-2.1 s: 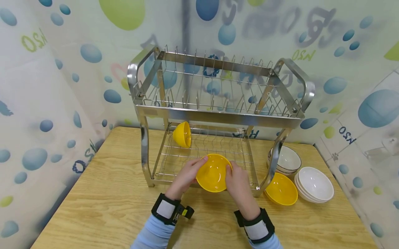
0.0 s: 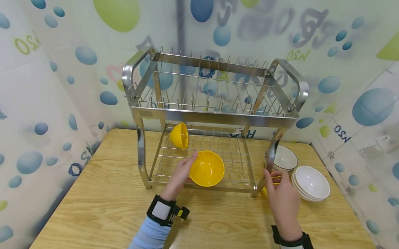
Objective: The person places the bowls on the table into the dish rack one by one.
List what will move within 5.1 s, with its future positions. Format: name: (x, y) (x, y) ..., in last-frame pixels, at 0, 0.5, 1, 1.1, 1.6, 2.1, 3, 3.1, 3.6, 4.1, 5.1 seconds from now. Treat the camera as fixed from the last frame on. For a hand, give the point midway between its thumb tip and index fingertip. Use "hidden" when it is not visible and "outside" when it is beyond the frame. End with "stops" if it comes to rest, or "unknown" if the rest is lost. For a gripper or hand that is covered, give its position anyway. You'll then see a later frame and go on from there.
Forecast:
yellow bowl: (206, 169) (206, 169) (205, 168) (205, 168) (202, 163) (195, 147) (197, 130) stops
left hand: (196, 157) (195, 158) (194, 157) (194, 157) (190, 151) (186, 135) (197, 127) stops

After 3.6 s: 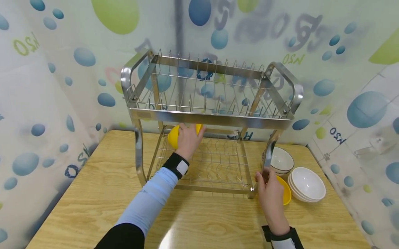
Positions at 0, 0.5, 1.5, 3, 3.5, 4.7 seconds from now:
yellow bowl: (197, 131) (198, 131) (197, 132) (196, 136) (193, 139) (193, 139)
left hand: (195, 129) (196, 129) (194, 129) (192, 132) (198, 141) (193, 158)

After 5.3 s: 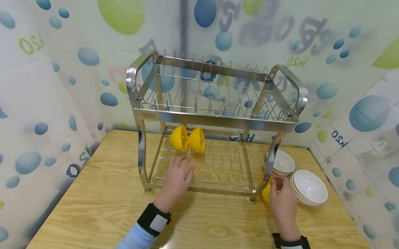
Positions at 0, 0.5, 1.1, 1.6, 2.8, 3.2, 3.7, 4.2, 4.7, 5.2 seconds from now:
yellow bowl: (268, 191) (274, 191) (275, 191) (276, 192) (277, 193) (280, 191) (285, 190) (290, 192) (281, 194) (261, 188)
left hand: (189, 163) (182, 163) (175, 161) (170, 161) (170, 160) (172, 159) (181, 158) (187, 157) (192, 157) (194, 156)
right hand: (272, 179) (279, 186) (286, 192) (290, 197) (288, 199) (292, 198) (299, 197) (304, 197) (298, 193) (275, 183)

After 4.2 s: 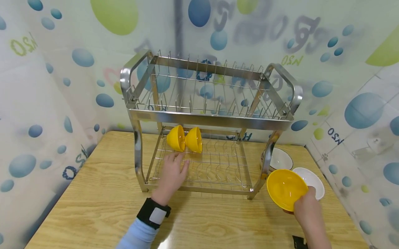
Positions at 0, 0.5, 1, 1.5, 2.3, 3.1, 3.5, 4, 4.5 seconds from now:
yellow bowl: (287, 190) (278, 192) (258, 187) (251, 185) (235, 180) (226, 176) (222, 174) (217, 174) (214, 175)
left hand: (184, 157) (189, 157) (191, 156) (195, 156) (198, 158) (202, 158) stops
right hand: (301, 194) (295, 191) (272, 182) (266, 180) (248, 176) (240, 172) (235, 171) (229, 170) (224, 169)

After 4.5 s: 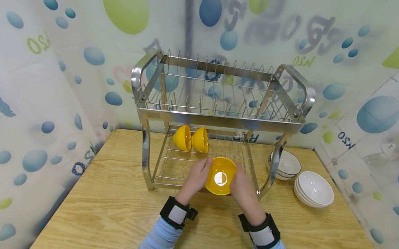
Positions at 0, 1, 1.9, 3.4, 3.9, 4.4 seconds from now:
yellow bowl: (221, 176) (219, 177) (218, 175) (215, 171) (213, 170) (210, 169)
left hand: (210, 160) (210, 162) (209, 160) (204, 158) (203, 157) (200, 156)
right hand: (231, 170) (229, 169) (227, 165) (253, 175) (262, 178) (268, 178)

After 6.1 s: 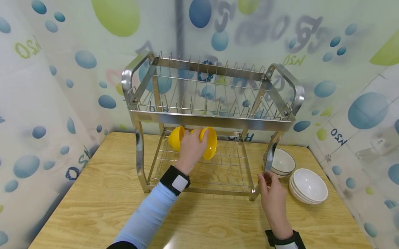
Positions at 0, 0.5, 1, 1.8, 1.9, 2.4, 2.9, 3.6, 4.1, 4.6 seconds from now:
yellow bowl: (209, 143) (213, 137) (216, 133) (217, 135) (216, 135) (216, 135) (215, 137) (215, 137) (214, 138) (213, 141)
left hand: (203, 130) (211, 134) (214, 133) (216, 131) (215, 131) (214, 132) (213, 134) (213, 135) (212, 136) (212, 147)

